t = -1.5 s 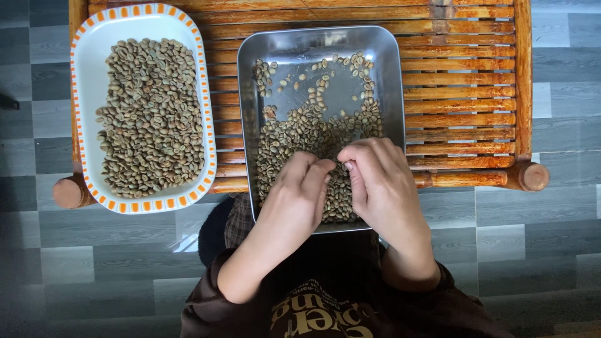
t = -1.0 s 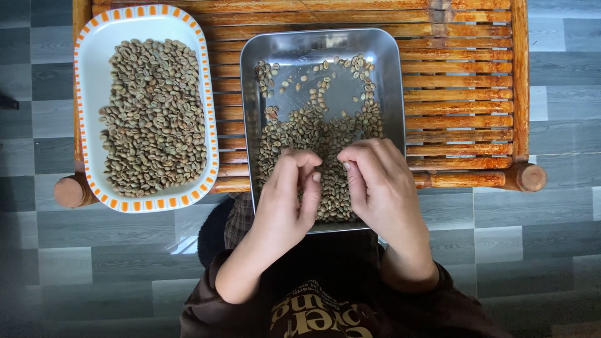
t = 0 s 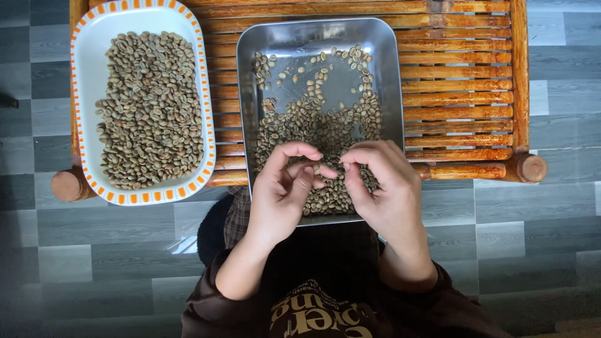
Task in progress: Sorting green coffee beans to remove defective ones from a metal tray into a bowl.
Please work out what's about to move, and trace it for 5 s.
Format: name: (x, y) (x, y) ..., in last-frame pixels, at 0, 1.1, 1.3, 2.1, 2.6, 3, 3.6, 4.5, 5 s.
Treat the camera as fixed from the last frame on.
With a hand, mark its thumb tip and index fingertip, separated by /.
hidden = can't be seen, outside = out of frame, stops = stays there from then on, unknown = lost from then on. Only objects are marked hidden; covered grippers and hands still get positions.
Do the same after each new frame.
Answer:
left hand: (308, 170)/(313, 153) (184, 153)/(171, 138) (202, 146)/(198, 143) (324, 180)/(332, 168) (322, 177)/(331, 172) (212, 145)/(197, 132) (335, 182)/(336, 178) (304, 171)/(304, 168) (311, 168)/(308, 166)
right hand: (350, 162)/(341, 162) (314, 195)/(311, 186) (303, 203)/(303, 184) (331, 174)/(326, 174) (329, 178)/(323, 171) (338, 168)/(335, 164) (337, 172)/(335, 170) (319, 182)/(313, 174) (331, 169)/(334, 167)

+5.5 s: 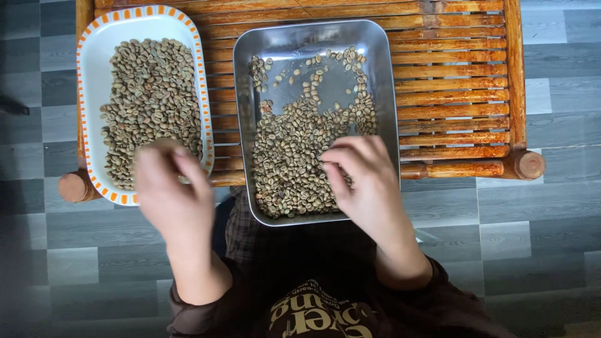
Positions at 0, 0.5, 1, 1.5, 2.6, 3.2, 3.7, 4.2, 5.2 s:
left hand: (180, 149)/(178, 146) (265, 155)/(265, 152) (323, 171)/(330, 164) (321, 170)/(316, 166) (320, 185)/(330, 176) (253, 162)/(258, 165) (237, 151)/(237, 151) (313, 175)/(326, 165) (187, 147)/(176, 152)
right hand: (325, 163)/(320, 161) (318, 172)/(309, 168) (323, 167)/(319, 167) (329, 164)/(318, 159) (318, 178)/(320, 178) (316, 172)/(311, 168) (314, 180)/(306, 178) (318, 171)/(312, 170) (333, 164)/(315, 156)

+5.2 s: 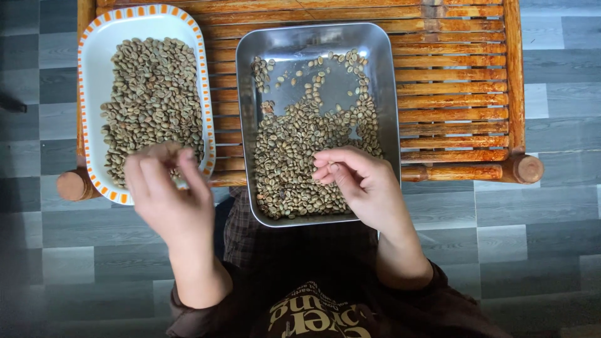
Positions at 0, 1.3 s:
left hand: (188, 146)/(177, 151) (264, 165)/(262, 155)
right hand: (334, 165)/(316, 156) (310, 181)/(311, 164)

